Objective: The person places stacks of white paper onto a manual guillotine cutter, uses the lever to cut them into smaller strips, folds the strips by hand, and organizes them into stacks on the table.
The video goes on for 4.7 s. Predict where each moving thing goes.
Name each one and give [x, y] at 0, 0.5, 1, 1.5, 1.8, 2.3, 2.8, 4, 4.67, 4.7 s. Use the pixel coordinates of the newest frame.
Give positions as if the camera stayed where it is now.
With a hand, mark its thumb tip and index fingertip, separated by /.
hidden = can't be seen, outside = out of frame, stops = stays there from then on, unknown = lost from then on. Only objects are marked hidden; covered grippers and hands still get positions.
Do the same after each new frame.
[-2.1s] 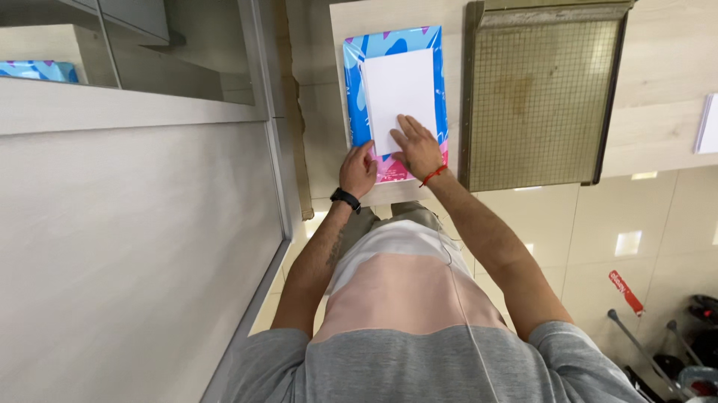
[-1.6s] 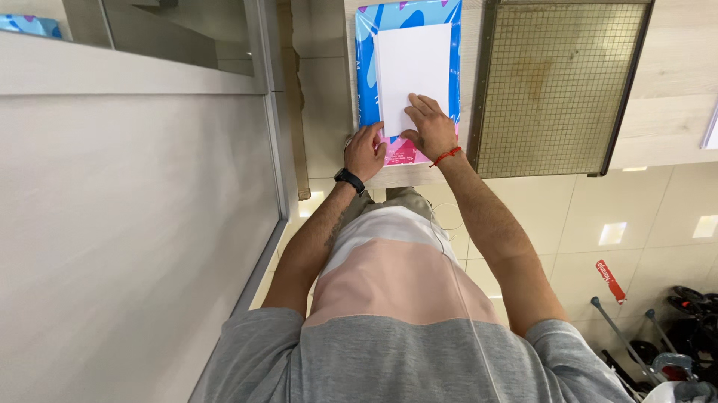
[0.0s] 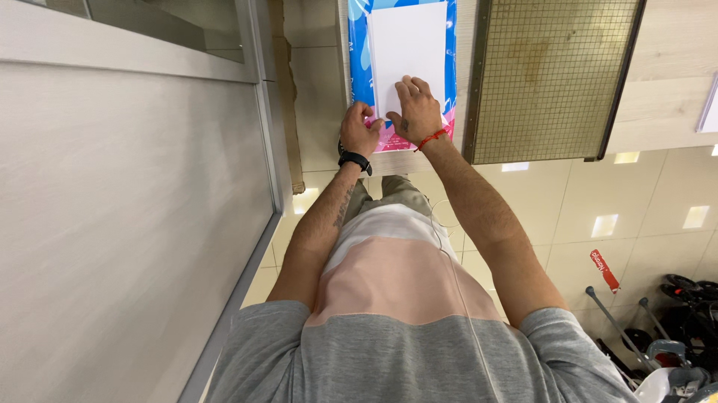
small bunch of white paper sheets: [407, 58] [407, 58] [406, 64] [399, 54] [362, 78] [372, 78] [365, 99] [356, 109] stops
left hand: [385, 121]/[373, 113] [385, 122]/[359, 112] [381, 124]/[377, 111] [384, 91]/[375, 74] [357, 85]/[381, 78] [353, 87]/[388, 78] [363, 104]/[359, 95] [347, 114]/[339, 109] [349, 114]/[346, 105] [349, 114]/[346, 106]
right hand: [386, 116]/[397, 84] [381, 121]/[393, 84] [395, 110]/[394, 89] [411, 102]/[410, 96] [378, 128]/[381, 122] [376, 137]/[377, 129] [370, 152]/[363, 136] [434, 22]/[439, 16] [443, 10]/[443, 2] [443, 10]/[443, 2]

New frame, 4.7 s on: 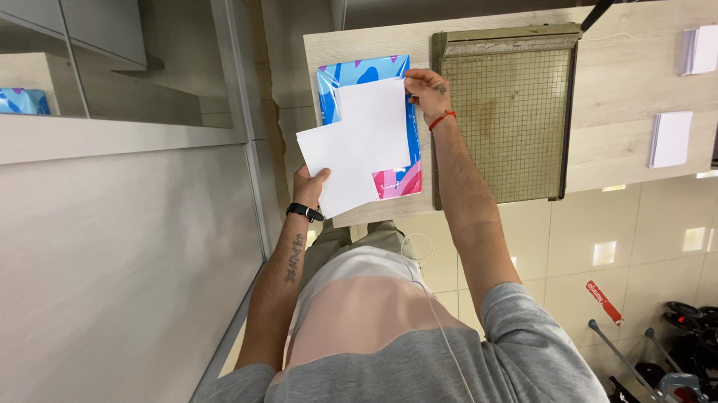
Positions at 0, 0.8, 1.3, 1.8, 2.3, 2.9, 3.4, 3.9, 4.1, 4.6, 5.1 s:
small bunch of white paper sheets: [337, 167] [338, 170] [337, 171] [337, 169] [330, 169] [325, 172] [390, 168] [494, 149] [495, 145] [494, 140] [510, 155]
single white paper sheet: [375, 123] [370, 124] [372, 124] [388, 116] [410, 127] [325, 172] hidden hidden hidden hidden hidden
left hand: [329, 168]/[326, 161] [329, 171]/[328, 164] [329, 171]/[328, 165] [327, 170]/[325, 165] [311, 158]/[312, 156] [317, 169]/[314, 161] [382, 167]/[383, 157] [450, 144]/[455, 136] [454, 143]/[460, 135] [456, 143]/[460, 134] [462, 140]/[463, 145]
right hand: [403, 79]/[403, 73] [388, 87]/[397, 78] [396, 83]/[398, 78] [423, 78]/[423, 80] [421, 102]/[423, 100] [348, 134]/[353, 126] [418, 153]/[421, 148] [522, 157]/[527, 152] [525, 154]/[528, 148] [522, 144]/[522, 137] [552, 167]/[546, 163]

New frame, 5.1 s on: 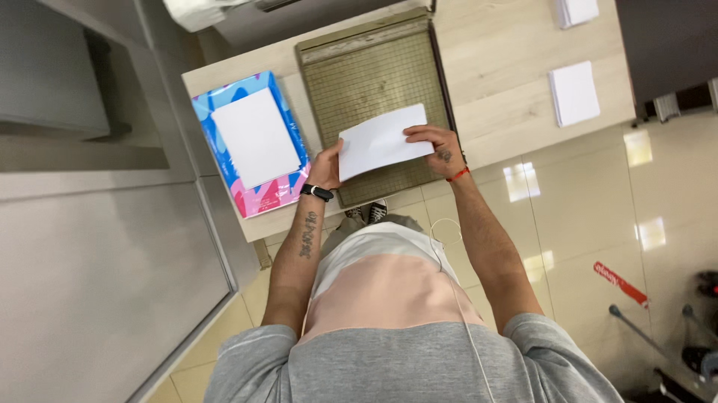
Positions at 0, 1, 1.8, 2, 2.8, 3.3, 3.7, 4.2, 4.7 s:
small bunch of white paper sheets: [384, 141] [449, 82] [450, 58] [449, 57] [452, 61] [449, 62] [445, 52] [429, 53] [435, 59]
left hand: [342, 136]/[355, 141] [424, 90]/[408, 80] [455, 63]/[429, 49] [454, 62]/[428, 48] [433, 74]/[430, 52] [435, 61]/[430, 52] [434, 54]/[423, 41] [426, 48]/[412, 24] [429, 61]/[421, 39]
right hand: [417, 143]/[401, 141] [458, 67]/[460, 66] [469, 38]/[468, 42] [468, 38]/[468, 41] [465, 50]/[467, 48] [494, 31]/[494, 24] outside outside unknown

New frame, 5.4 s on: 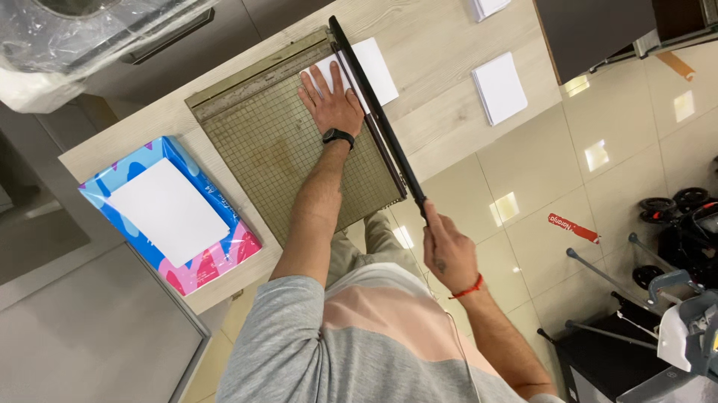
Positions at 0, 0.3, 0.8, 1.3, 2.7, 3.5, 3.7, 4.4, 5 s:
small bunch of white paper sheets: [353, 81] [354, 76] [338, 83] [340, 81] [341, 69] [357, 79] [367, 70] [425, 127] [452, 123]
black guillotine cutter lever: [381, 121] [380, 117] [373, 116] [380, 129] outside outside stops
left hand: [349, 87]/[332, 60] [350, 86]/[336, 58] [348, 88]/[336, 61] [350, 88]/[337, 63] [341, 90]/[321, 67] [360, 110]/[338, 76] [365, 110]/[343, 70] [423, 139]/[432, 111] [432, 113]/[438, 105]
right hand: [427, 228]/[428, 202] [427, 228]/[426, 195] [412, 204]/[418, 206] [421, 217]/[424, 204] outside [371, 86]/[372, 87] [384, 75]/[388, 74] [443, 159]/[441, 164] [471, 128]/[475, 121]

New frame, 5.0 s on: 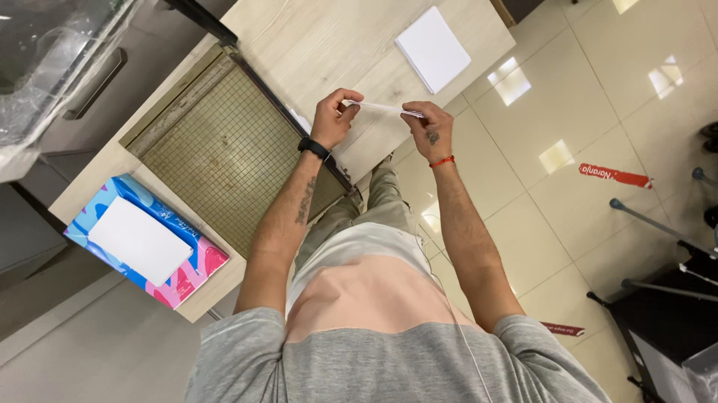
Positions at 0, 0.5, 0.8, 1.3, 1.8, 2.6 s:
small bunch of white paper sheets: [381, 111] [381, 96] [379, 97] [400, 96] [421, 62] [426, 56]
left hand: [360, 105]/[363, 95] [365, 97]/[367, 86] [359, 94]/[359, 86] [399, 98]/[396, 113] [422, 71]/[413, 85] [432, 68]/[420, 87]
right hand: [403, 112]/[403, 104] [396, 100]/[397, 92] [391, 101]/[393, 92] [416, 104]/[420, 103] [435, 57]/[439, 54] [432, 55]/[452, 48]

